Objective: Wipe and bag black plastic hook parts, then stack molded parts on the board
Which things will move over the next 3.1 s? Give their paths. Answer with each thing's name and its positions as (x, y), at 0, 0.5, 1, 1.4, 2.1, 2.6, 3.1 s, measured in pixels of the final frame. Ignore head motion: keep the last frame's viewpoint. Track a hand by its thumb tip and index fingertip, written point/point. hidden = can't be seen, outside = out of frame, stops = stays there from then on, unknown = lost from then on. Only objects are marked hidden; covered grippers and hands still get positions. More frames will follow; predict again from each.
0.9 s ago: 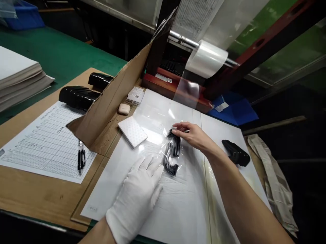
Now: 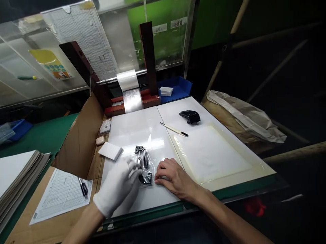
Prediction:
cream-handled craft knife: (174, 129) (174, 129) (165, 126) (168, 124) (154, 123) (165, 123) (165, 123)
left hand: (139, 168)/(140, 169) (142, 150)/(141, 151) (146, 160)/(143, 147) (135, 143)/(130, 132) (134, 133)/(133, 126) (134, 130)/(133, 125) (136, 142)/(138, 142)
right hand: (156, 183)/(156, 183) (156, 183)/(157, 184) (166, 130)/(166, 128) (164, 124)/(164, 126) (154, 120)/(152, 123) (137, 130)/(143, 133) (143, 137)/(142, 137)

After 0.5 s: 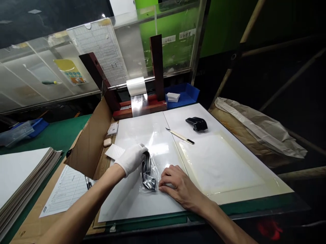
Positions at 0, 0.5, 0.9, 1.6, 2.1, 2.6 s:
cream-handled craft knife: (180, 136) (171, 131) (173, 130) (159, 128) (171, 129) (171, 129)
left hand: (146, 155)/(146, 155) (150, 165)/(148, 152) (140, 147)/(136, 136) (139, 136)/(138, 130) (139, 134)/(139, 129) (141, 145)/(143, 146)
right hand: (160, 189)/(160, 190) (172, 136)/(171, 133) (169, 130)/(170, 131) (159, 125)/(158, 128) (143, 133)/(148, 137) (149, 141)/(147, 141)

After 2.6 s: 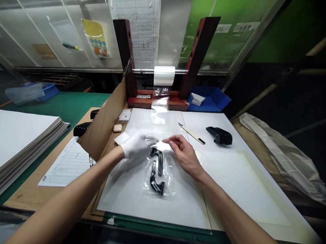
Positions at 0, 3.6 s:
left hand: (158, 142)/(158, 142) (240, 142)/(232, 143)
right hand: (170, 141)/(166, 140) (233, 187)/(223, 179)

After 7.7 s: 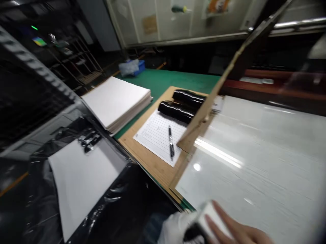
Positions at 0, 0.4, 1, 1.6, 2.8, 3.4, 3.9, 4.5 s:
white sponge block: (197, 213) (200, 206) (224, 213) (233, 220) (229, 238) (249, 227) outside (235, 227)
black plastic hook: (193, 232) (193, 229) (201, 217) (208, 217) outside outside outside (210, 235)
left hand: (196, 223)/(192, 201) (188, 198)/(186, 192) (193, 198)/(202, 195) (203, 202)/(208, 202) (228, 231)/outside outside outside outside/(236, 234)

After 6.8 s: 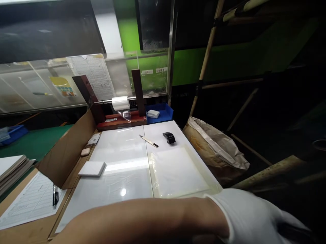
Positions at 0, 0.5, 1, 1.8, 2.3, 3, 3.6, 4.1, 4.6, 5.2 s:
white sponge block: (92, 169) (92, 169) (92, 169) (92, 169) (92, 169) (92, 169) (92, 169) (92, 169) (92, 169) (92, 186)
black plastic hook: (293, 232) (166, 203) (106, 189) (99, 179) (115, 175) stops
black plastic hook: hidden hidden hidden hidden (169, 139) (169, 139) (169, 139) (133, 186) (96, 218) (83, 219)
clear plastic film strip: (125, 115) (125, 115) (125, 115) (118, 150) (112, 174) (120, 164) (119, 160) stops

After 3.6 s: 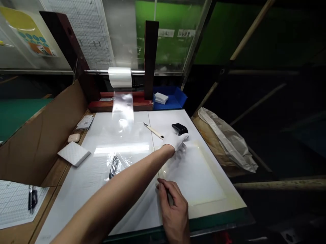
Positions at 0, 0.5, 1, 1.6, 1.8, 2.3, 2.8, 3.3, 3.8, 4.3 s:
white sponge block: (74, 154) (74, 154) (74, 154) (76, 187) (76, 185) (81, 220) outside outside (75, 243) outside
black plastic hook: (181, 131) (137, 189) (89, 227) (72, 226) outside (86, 236) outside outside outside outside
left hand: (190, 134)/(187, 137) (118, 177)/(130, 202) outside (45, 235)/(45, 220) outside (70, 234)/(80, 229) unknown
right hand: (163, 185)/(157, 181) (159, 190)/(156, 186) (82, 213)/(96, 205) (73, 196)/(66, 186) (58, 208)/(66, 187) outside outside outside outside outside

